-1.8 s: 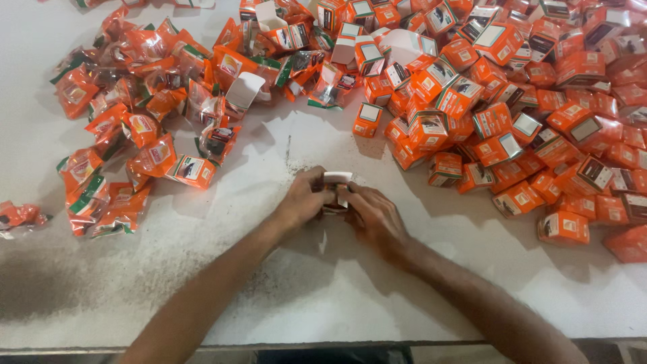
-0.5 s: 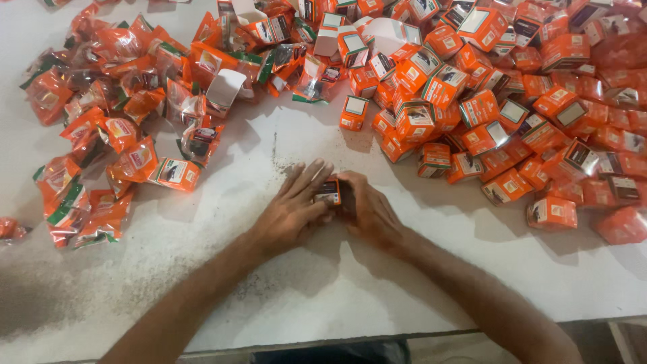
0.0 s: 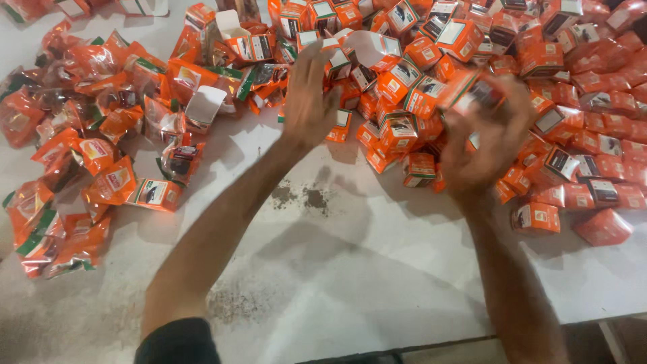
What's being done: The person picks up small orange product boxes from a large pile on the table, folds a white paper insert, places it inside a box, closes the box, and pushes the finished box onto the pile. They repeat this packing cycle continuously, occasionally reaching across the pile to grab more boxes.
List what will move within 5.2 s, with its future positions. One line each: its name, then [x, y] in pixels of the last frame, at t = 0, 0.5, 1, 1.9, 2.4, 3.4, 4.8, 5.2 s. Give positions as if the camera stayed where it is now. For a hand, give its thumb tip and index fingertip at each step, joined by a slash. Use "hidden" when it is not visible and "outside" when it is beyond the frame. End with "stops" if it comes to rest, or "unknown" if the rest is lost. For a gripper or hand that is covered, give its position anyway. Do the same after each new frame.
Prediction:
small orange product box: [375, 51] [378, 149] [325, 202] [327, 210] [321, 198] [319, 202] hidden hidden
orange and green plastic packet: [295, 96] [295, 96] [294, 100] [313, 200] hidden hidden hidden hidden
small orange product box: [203, 108] [203, 108] [203, 108] [203, 108] [203, 108] [203, 108] [327, 177] [328, 196]
left hand: [332, 90]/[330, 53] [349, 128]/[353, 121] [297, 133]/[301, 118] [306, 222]/[315, 201] [314, 207]/[321, 183] [320, 196]/[319, 195] [306, 176]/[306, 165] [237, 125]/[226, 90]
right hand: [455, 113]/[466, 100] [369, 167]/[392, 130] [326, 222]/[326, 189] [320, 231]/[320, 202] [323, 227]/[324, 197] [324, 218]/[330, 204] [321, 210]/[348, 156] [323, 211]/[333, 176]

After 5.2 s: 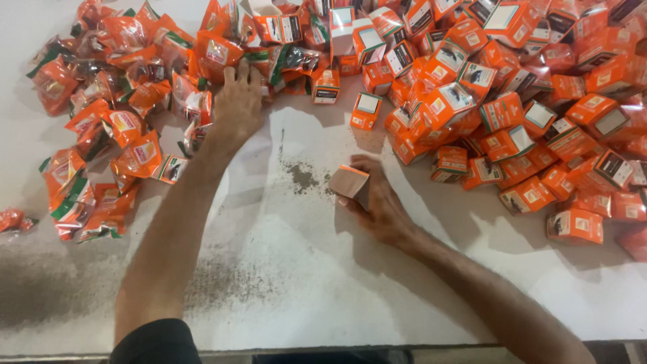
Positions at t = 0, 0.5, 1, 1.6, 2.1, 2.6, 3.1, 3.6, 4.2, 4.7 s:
small orange product box: [350, 184] [353, 193] [342, 193] [332, 191] [331, 193] [337, 196] [335, 201] [544, 78] [557, 89] [557, 89]
orange and green plastic packet: [251, 69] [326, 201] [341, 198] [335, 196] hidden hidden hidden hidden hidden hidden
small orange product box: [342, 31] [342, 31] [342, 31] [342, 31] [342, 31] [342, 31] [342, 31] [342, 31] [341, 191] [341, 197]
orange and green plastic packet: [296, 60] [296, 60] [296, 60] [296, 60] [296, 60] [296, 60] [296, 60] hidden hidden [253, 65]
left hand: [261, 105]/[253, 68] [320, 207]/[309, 206] [331, 211]/[338, 196] [327, 188]/[324, 177] [322, 188]/[323, 184] [333, 213]/[338, 195] [335, 225]/[329, 213] [335, 35]/[330, 18] [314, 72]/[324, 42] [255, 83]/[242, 67]
right hand: [342, 199]/[356, 164] [345, 213]/[346, 182] [343, 214]/[345, 180] [337, 217]/[349, 175] [336, 214]/[338, 192] [343, 210]/[357, 188] [338, 212]/[338, 180] [393, 152]/[425, 125] [336, 209]/[344, 169] [340, 217]/[344, 184]

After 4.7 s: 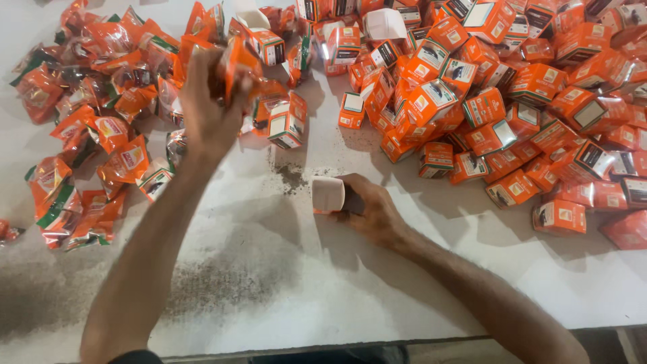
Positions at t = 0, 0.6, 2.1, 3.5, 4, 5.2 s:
orange and green plastic packet: [239, 68] [321, 207] hidden hidden hidden hidden
small orange product box: [287, 120] [287, 120] [287, 120] [327, 163] [317, 174] [337, 194]
orange and green plastic packet: hidden [255, 122] [255, 122] [255, 122] [263, 112] [325, 196]
left hand: [242, 86]/[228, 70] [323, 226]/[333, 198] [316, 207]/[333, 186] [313, 181]/[316, 145] [266, 122]/[242, 71] [316, 212]/[318, 205]
right hand: [331, 217]/[335, 184] [335, 216]/[333, 188] [335, 217]/[339, 194] [343, 165]/[336, 153] [318, 198]/[325, 160] [332, 210]/[331, 185]

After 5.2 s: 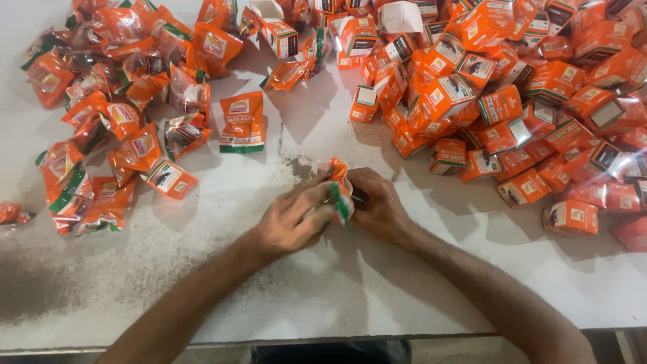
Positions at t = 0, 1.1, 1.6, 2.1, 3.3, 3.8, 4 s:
small orange product box: [346, 188] [328, 181] [334, 188] [335, 186] hidden hidden hidden
orange and green plastic packet: [243, 122] [243, 122] [243, 122] [243, 122] [243, 122] [285, 146] [322, 181]
small orange product box: [280, 37] [280, 37] [280, 37] [280, 37] [349, 162] [348, 175] [354, 183]
left hand: [324, 206]/[327, 198] [314, 178]/[330, 170] [330, 206]/[331, 188] [332, 215]/[317, 205] [307, 167]/[306, 142] [287, 156]/[289, 131] [317, 187]/[311, 179]
right hand: [339, 205]/[339, 179] [342, 207]/[336, 177] [343, 203]/[352, 180] [341, 211]/[345, 171] [341, 180]/[343, 154] [342, 196]/[346, 166] [339, 202]/[345, 173]

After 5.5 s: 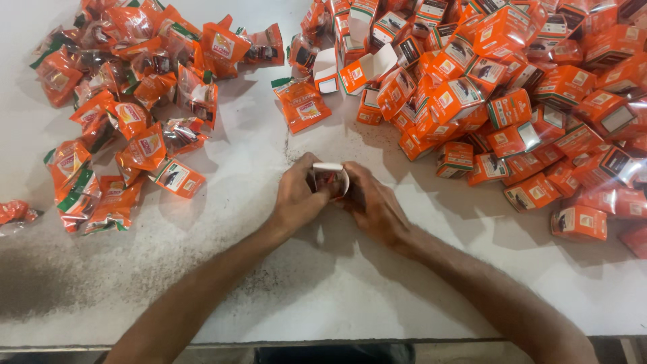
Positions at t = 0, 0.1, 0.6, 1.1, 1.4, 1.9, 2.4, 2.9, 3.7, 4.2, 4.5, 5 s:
small orange product box: [331, 182] [328, 181] [322, 178] [338, 182] [338, 183] [479, 47] [499, 54] stops
orange and green plastic packet: [301, 104] [301, 104] [301, 104] [301, 104] [301, 104] [301, 104] [301, 104] [304, 125] [336, 201] [332, 179] [331, 182] hidden
small orange product box: [394, 94] [394, 94] [394, 94] [394, 94] [394, 94] [394, 94] [364, 164] [343, 181] [345, 181] [343, 186] [332, 180] [328, 175]
left hand: [336, 185]/[322, 174] [335, 183]/[321, 176] [319, 175]/[325, 170] [324, 199]/[327, 181] [327, 200]/[326, 191] [349, 124]/[371, 97] [322, 125]/[327, 109] [306, 135]/[309, 97] [320, 213]/[341, 177] [335, 188]/[332, 164] [330, 181]/[325, 174] [317, 162]/[327, 169]
right hand: [341, 204]/[347, 165] [341, 198]/[351, 165] [340, 201]/[332, 179] [343, 200]/[351, 171] [339, 201]/[348, 168] [418, 115]/[469, 73] [361, 179]/[374, 143] [341, 200]/[349, 166] [350, 200]/[345, 168] [341, 203]/[340, 171] [342, 203]/[345, 164] [341, 201]/[338, 168]

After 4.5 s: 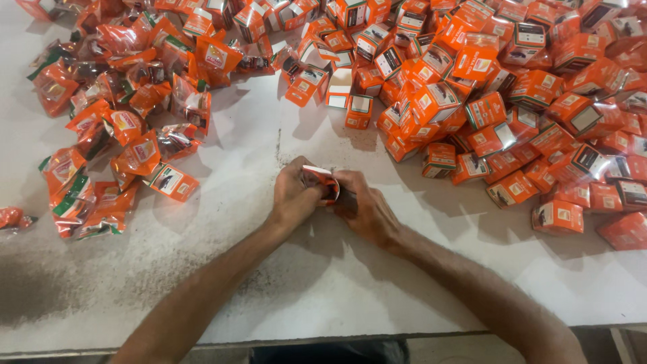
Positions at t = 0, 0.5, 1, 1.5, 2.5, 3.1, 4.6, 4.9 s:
small orange product box: [340, 88] [340, 88] [340, 88] [340, 88] [340, 88] [340, 88] [346, 192] [335, 181]
left hand: [322, 186]/[317, 180] [309, 167]/[319, 174] [317, 189]/[327, 173] [322, 201]/[325, 186] [318, 201]/[317, 194] [313, 221]/[325, 205] [307, 201]/[317, 192] [328, 204]/[326, 176]
right hand: [334, 207]/[336, 169] [333, 205]/[329, 172] [335, 209]/[329, 186] [334, 208]/[336, 171] [334, 206]/[329, 168] [334, 208]/[330, 162] [329, 206]/[331, 183] [330, 207]/[334, 172]

